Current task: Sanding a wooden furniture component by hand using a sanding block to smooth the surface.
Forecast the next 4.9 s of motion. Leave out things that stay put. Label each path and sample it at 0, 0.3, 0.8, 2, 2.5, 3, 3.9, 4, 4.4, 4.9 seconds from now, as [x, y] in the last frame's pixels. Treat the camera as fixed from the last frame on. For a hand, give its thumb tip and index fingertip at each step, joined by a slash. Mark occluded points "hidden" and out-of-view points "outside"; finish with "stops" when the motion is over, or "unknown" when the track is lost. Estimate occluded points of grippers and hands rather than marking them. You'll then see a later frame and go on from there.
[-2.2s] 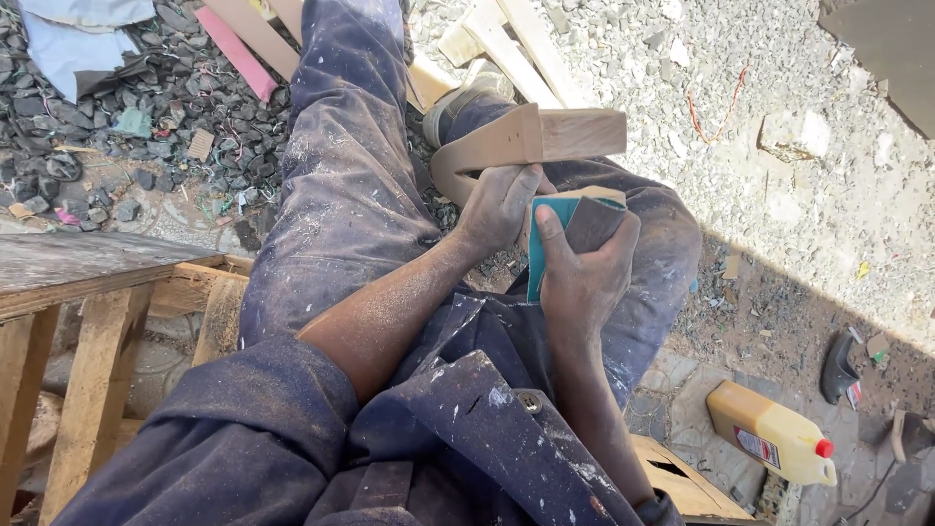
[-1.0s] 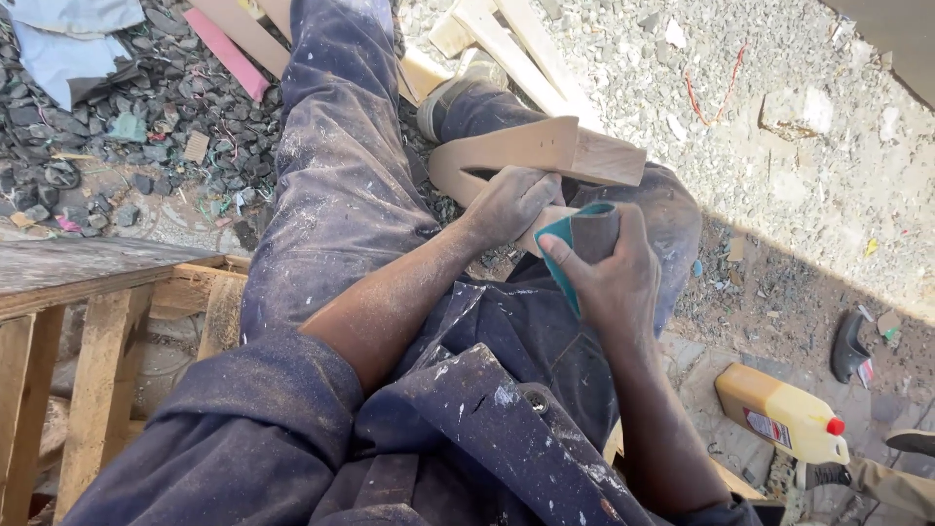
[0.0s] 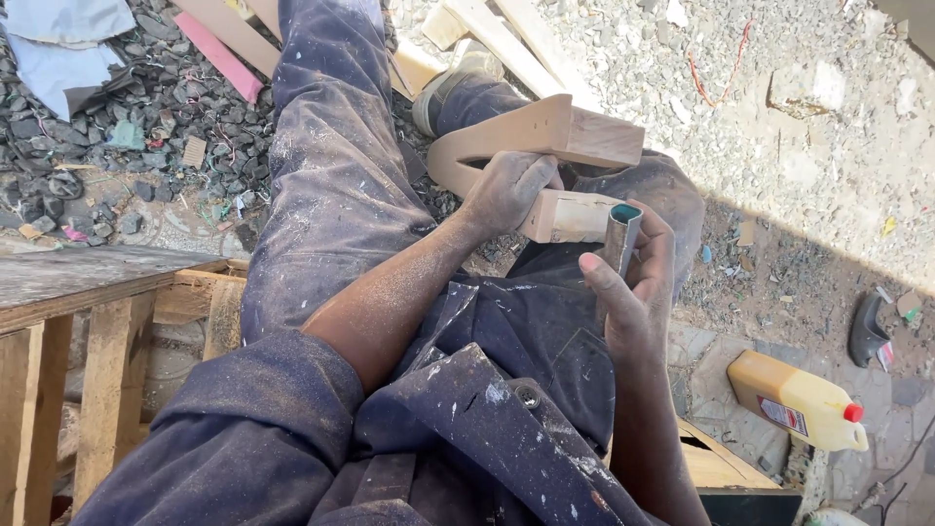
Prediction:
curved wooden furniture component: [535, 137] [531, 131] [527, 128] [524, 130] [521, 126] [520, 124] [520, 118] [522, 114] [524, 126] [519, 130]
folded dark sandpaper with teal backing: [619, 245] [582, 259] [589, 242] [588, 196] [579, 216] [589, 183] [574, 164] [564, 202] [563, 217] [585, 181]
left hand: [554, 158]/[555, 197] [551, 144]/[546, 188] [544, 141]/[556, 185] [548, 148]/[535, 183] [541, 145]/[531, 187] [543, 147]/[535, 183] [532, 144]/[546, 157] [538, 148]/[544, 178] [543, 152]/[546, 184] [540, 154]/[528, 189]
right hand: [582, 260]/[626, 207] [592, 234]/[600, 211] [564, 216]/[615, 201] [557, 165]/[598, 179] [549, 190]/[593, 199] [562, 160]/[603, 167] [544, 162]/[598, 135] [521, 221]/[573, 175] [521, 244]/[568, 203] [557, 154]/[608, 164]

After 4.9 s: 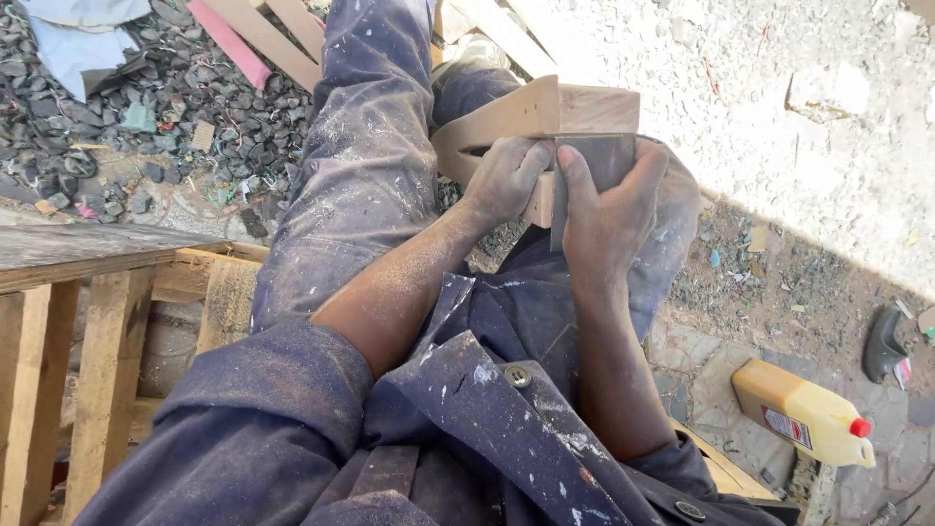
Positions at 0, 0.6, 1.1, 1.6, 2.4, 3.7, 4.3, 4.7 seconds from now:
curved wooden furniture component: [532, 118] [530, 122] [530, 124] [532, 128] [544, 137] [541, 145] [527, 163] [529, 164]
folded dark sandpaper with teal backing: [596, 167] [596, 202] [568, 228] [637, 193] [677, 184] [656, 208] [654, 184] [644, 158]
left hand: [552, 143]/[541, 178] [550, 145]/[543, 181] [551, 148]/[546, 181] [555, 148]/[545, 182] [563, 158]/[556, 192] [571, 177]/[575, 187] [581, 226]/[575, 187] [580, 224]/[576, 184]
right hand: [566, 139]/[620, 150] [560, 184]/[617, 186] [527, 212]/[581, 205] [613, 161]/[659, 168] [655, 176]/[698, 160] [638, 214]/[660, 178] [621, 174]/[680, 151] [616, 161]/[670, 123]

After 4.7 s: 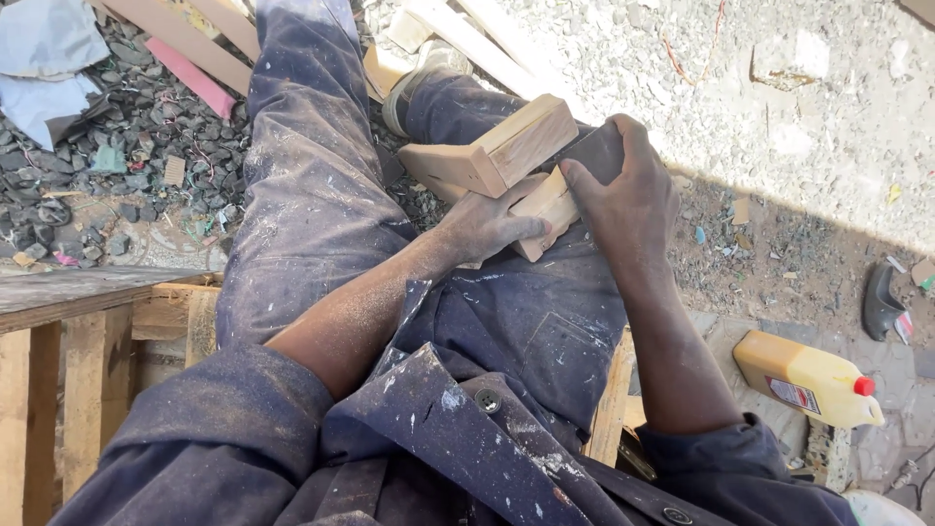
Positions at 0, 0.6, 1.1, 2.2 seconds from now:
folded dark sandpaper with teal backing: [595, 156] [589, 151] [595, 188] [588, 198]
right hand: [567, 163]/[616, 118] [560, 159]/[608, 124] [557, 194]/[603, 158] [559, 205]/[607, 163]

